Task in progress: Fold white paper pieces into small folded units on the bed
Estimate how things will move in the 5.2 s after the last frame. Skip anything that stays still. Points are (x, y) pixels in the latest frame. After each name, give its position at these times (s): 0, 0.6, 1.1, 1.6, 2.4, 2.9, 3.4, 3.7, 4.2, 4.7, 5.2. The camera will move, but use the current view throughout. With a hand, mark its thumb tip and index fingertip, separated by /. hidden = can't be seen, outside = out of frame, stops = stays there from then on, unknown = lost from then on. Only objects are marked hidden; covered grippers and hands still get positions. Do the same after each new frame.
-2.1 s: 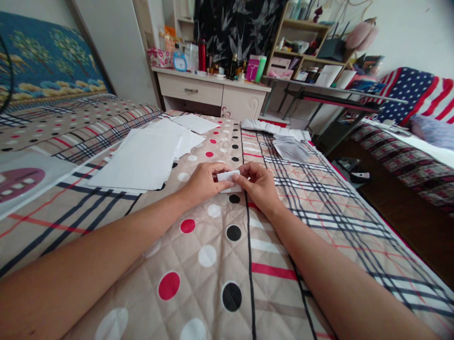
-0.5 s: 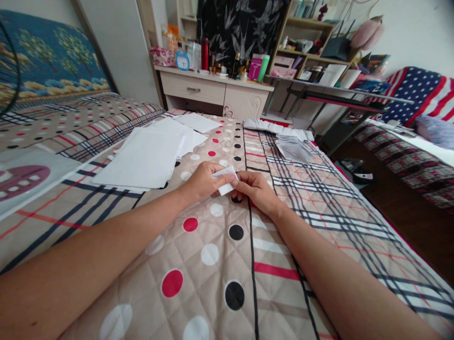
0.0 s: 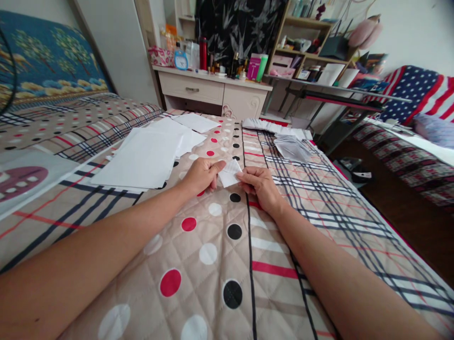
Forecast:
small folded white paper: (231, 174) (233, 167) (229, 173) (235, 164) (234, 170) (234, 171) (236, 174) stops
left hand: (229, 161)/(220, 179) (219, 167)/(230, 156) (232, 174)/(227, 179) (238, 178)/(234, 176) (232, 169)/(231, 171) (231, 170)/(235, 170) (234, 171)/(238, 173) (235, 170)/(238, 172) (220, 164)/(222, 164) (220, 178)/(226, 178) (230, 179)/(229, 179)
right hand: (236, 173)/(242, 185) (241, 167)/(248, 181) (236, 167)/(240, 177) (232, 175)/(239, 177) (234, 174)/(234, 172) (236, 173)/(235, 174) (239, 175)/(236, 175) (240, 175)/(237, 175) (248, 173)/(243, 170) (253, 173)/(244, 168) (248, 178)/(240, 173)

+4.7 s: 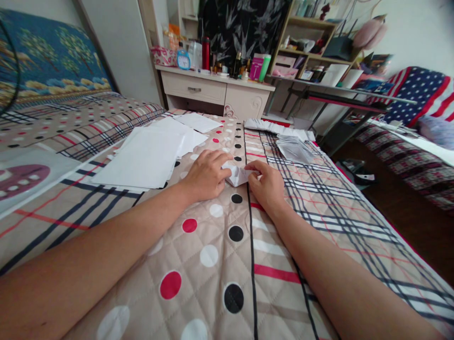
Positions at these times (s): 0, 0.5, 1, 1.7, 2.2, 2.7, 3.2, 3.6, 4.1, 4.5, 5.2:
small folded white paper: (238, 175) (237, 176) (237, 175) (235, 172) (234, 174) (240, 174) (242, 176) (243, 169) (230, 169) (243, 167) (245, 189)
left hand: (222, 179)/(228, 178) (232, 180)/(231, 180) (232, 182)/(227, 173) (229, 175)/(225, 174) (229, 181)/(225, 181) (229, 175)/(229, 180) (239, 186)/(244, 162) (241, 173)/(237, 171) (232, 170)/(230, 177) (237, 162)/(237, 178) (236, 193)/(236, 195)
right hand: (255, 174)/(245, 169) (249, 179)/(242, 174) (249, 180)/(242, 173) (236, 180)/(239, 179) (236, 178)/(240, 184) (247, 173)/(248, 169) (245, 172)/(249, 169) (249, 171)/(255, 170) (240, 179)/(238, 180) (246, 172)/(245, 179) (239, 189)/(242, 185)

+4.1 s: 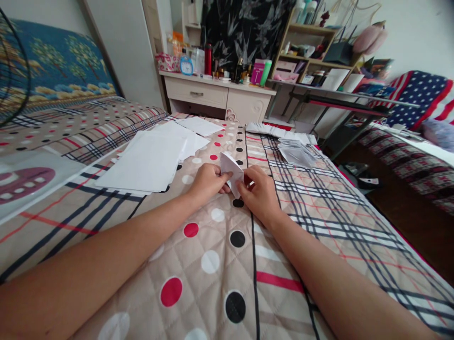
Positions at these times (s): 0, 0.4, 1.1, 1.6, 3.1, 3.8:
small folded white paper: (232, 173) (245, 171) (246, 193) (243, 185) (239, 179) (240, 179)
left hand: (234, 174)/(231, 181) (238, 166)/(239, 182) (237, 197)/(238, 199) (237, 187)/(234, 186) (239, 182)/(232, 183) (234, 177)/(228, 181)
right hand: (241, 183)/(240, 184) (247, 176)/(247, 183) (241, 193)/(244, 189) (240, 193)/(246, 192) (239, 179)/(248, 182) (238, 179)/(246, 177)

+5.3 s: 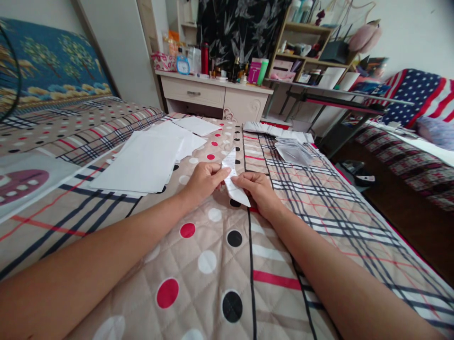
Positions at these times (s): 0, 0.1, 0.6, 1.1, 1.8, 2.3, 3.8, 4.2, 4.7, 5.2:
small folded white paper: (234, 178) (233, 178) (240, 170) (231, 178) (233, 183) (227, 177) (232, 172) (226, 173) (229, 171) (270, 163)
left hand: (233, 169)/(223, 185) (233, 168)/(223, 185) (243, 180)/(227, 193) (235, 175)/(226, 191) (233, 169)/(218, 190) (231, 177)/(227, 165) (216, 172)/(217, 166) (225, 178)/(219, 164) (226, 169)/(225, 158) (221, 165)/(219, 160)
right hand: (231, 179)/(239, 190) (231, 177)/(239, 190) (240, 170)/(247, 186) (231, 179)/(236, 191) (232, 190)/(235, 192) (236, 187)/(240, 191) (250, 175)/(247, 175) (241, 179)/(237, 178) (248, 174)/(245, 173) (287, 165)/(286, 166)

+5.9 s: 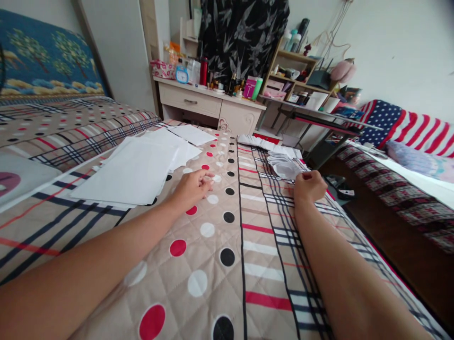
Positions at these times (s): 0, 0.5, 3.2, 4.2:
left hand: (212, 183)/(216, 177) (213, 184)/(216, 182) (221, 193)/(223, 192) (221, 191)/(224, 192)
right hand: (303, 176)/(301, 175) (302, 180)/(307, 171) (126, 205)/(136, 185) (143, 182)/(114, 164)

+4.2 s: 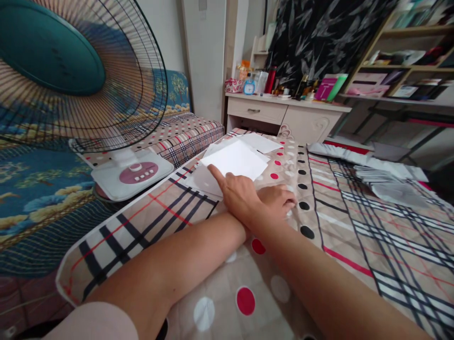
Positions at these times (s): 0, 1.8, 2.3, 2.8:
white paper sheet with printed lines: (236, 161) (243, 168) (245, 170) (241, 167)
right hand: (230, 182)/(213, 165) (225, 186)/(224, 191) (228, 181)/(226, 187) (223, 180)/(216, 175)

